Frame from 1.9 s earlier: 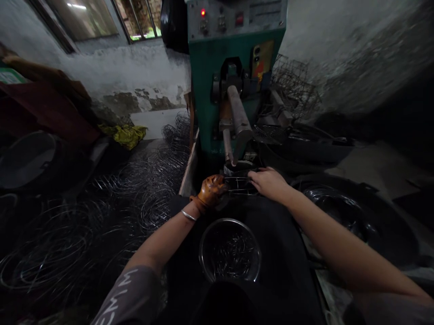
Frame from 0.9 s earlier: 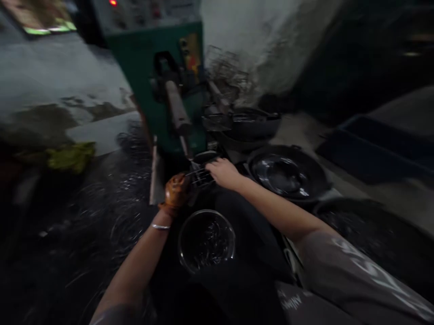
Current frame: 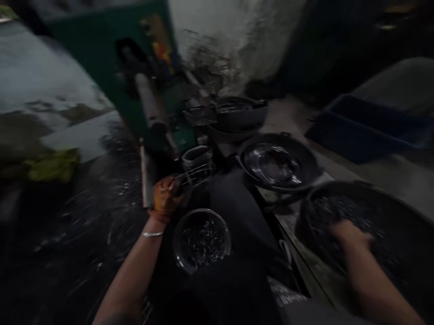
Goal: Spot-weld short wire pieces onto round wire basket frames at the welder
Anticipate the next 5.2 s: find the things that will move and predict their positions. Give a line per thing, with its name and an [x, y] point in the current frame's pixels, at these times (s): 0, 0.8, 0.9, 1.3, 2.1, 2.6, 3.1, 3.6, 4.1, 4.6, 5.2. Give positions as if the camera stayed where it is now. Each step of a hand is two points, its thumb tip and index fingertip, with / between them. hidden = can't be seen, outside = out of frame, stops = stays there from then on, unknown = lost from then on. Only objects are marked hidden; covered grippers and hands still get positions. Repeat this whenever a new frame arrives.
round wire basket frame: [197, 176] [195, 176] [195, 176] [183, 184] [184, 188] [185, 194] [185, 195] [184, 194] [185, 191] [181, 188] [181, 187]
dark metal pliers: hidden hidden [255, 196] [205, 201] [208, 201] [203, 203] [205, 202] [204, 203] [198, 205] [208, 195] [200, 201]
left hand: [182, 191]/[181, 179] [183, 193]/[183, 180] [181, 192]/[183, 180] [171, 194]/[173, 189] [174, 195]/[173, 188] [176, 204]/[178, 196] [178, 204]/[177, 196] [174, 204]/[177, 198] [172, 203]/[177, 195] [174, 202]/[178, 196] [169, 204]/[176, 194]

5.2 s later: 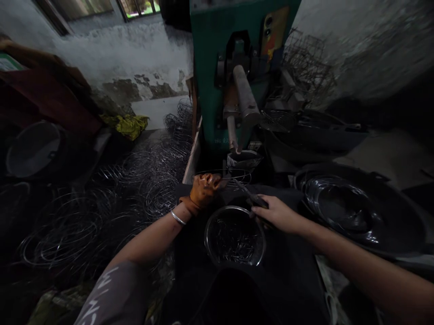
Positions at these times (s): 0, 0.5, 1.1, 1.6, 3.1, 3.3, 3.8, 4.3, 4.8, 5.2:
round wire basket frame: [233, 178] [233, 180] [232, 175] [242, 176] [238, 171] stops
dark metal pliers: [254, 199] [254, 198] [307, 210] [363, 224] hidden hidden hidden hidden hidden hidden
left hand: [216, 188]/[224, 182] [220, 187]/[229, 181] [215, 189]/[221, 176] [222, 189]/[226, 178] [219, 184]/[224, 166] [218, 183]/[223, 165] [218, 180]/[223, 163] stops

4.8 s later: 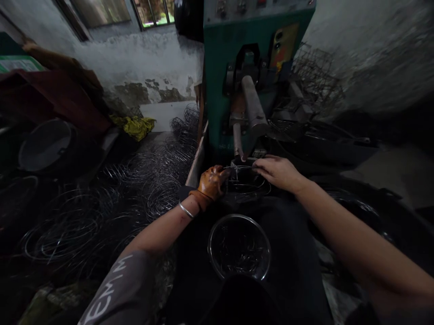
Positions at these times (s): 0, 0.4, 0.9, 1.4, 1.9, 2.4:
right hand: [256, 169]/[254, 169] [255, 171]/[252, 171] [261, 179]/[257, 179] [261, 180]/[259, 179] [259, 180]/[257, 180] [257, 180]/[258, 181]

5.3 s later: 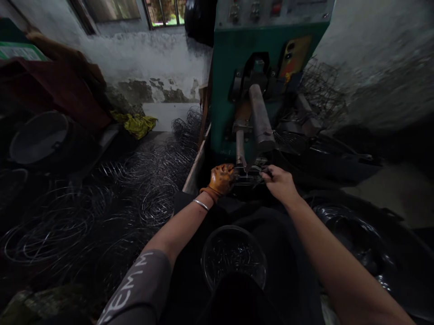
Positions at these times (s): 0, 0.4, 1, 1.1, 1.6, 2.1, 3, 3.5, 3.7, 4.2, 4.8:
round wire basket frame: [248, 177] [248, 177] [247, 176] [249, 177] [243, 178] [233, 176] [244, 179] [248, 181] [241, 178] [233, 177] [245, 180]
right hand: [262, 173]/[262, 173] [262, 173]/[262, 172] [273, 178]/[272, 175] [270, 177]/[269, 174] [264, 178]/[265, 179] [252, 172]/[252, 173] [269, 182]/[268, 173] [267, 180]/[265, 177] [261, 178]/[257, 173] [254, 173]/[251, 169] [273, 181]/[270, 169]

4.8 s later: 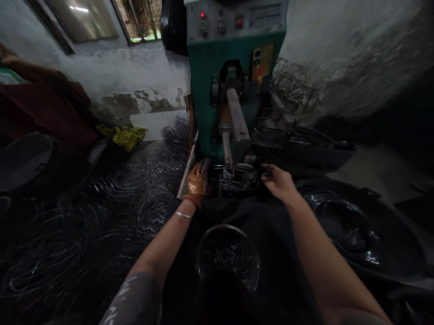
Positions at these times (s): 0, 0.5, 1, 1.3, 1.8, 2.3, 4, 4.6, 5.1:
round wire basket frame: [234, 179] [234, 180] [224, 177] [222, 177] [223, 178] [231, 178] [223, 179] [233, 183] [245, 181]
left hand: [215, 182]/[209, 160] [220, 184]/[217, 167] [211, 181]/[206, 167] [211, 183]/[205, 169] [212, 184]/[206, 170] [215, 184]/[207, 164] [213, 184]/[207, 170] [219, 187]/[221, 188] [229, 183]/[226, 171]
right hand: [259, 177]/[255, 165] [252, 178]/[249, 171] [241, 171]/[238, 167] [240, 169]/[235, 167] [240, 169]/[235, 168] [254, 171]/[250, 161] [238, 169]/[235, 168] [244, 197]/[242, 192] unknown

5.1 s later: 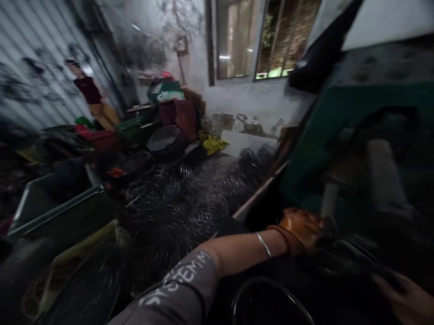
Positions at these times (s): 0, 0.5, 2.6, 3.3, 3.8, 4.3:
round wire basket frame: [353, 257] [320, 236] [333, 237] [325, 237] [305, 228] [309, 230]
left hand: [317, 241]/[318, 225] [296, 234]/[299, 217] [307, 239]/[309, 209] [298, 230]/[298, 209] [285, 222]/[282, 202] [290, 224]/[283, 205]

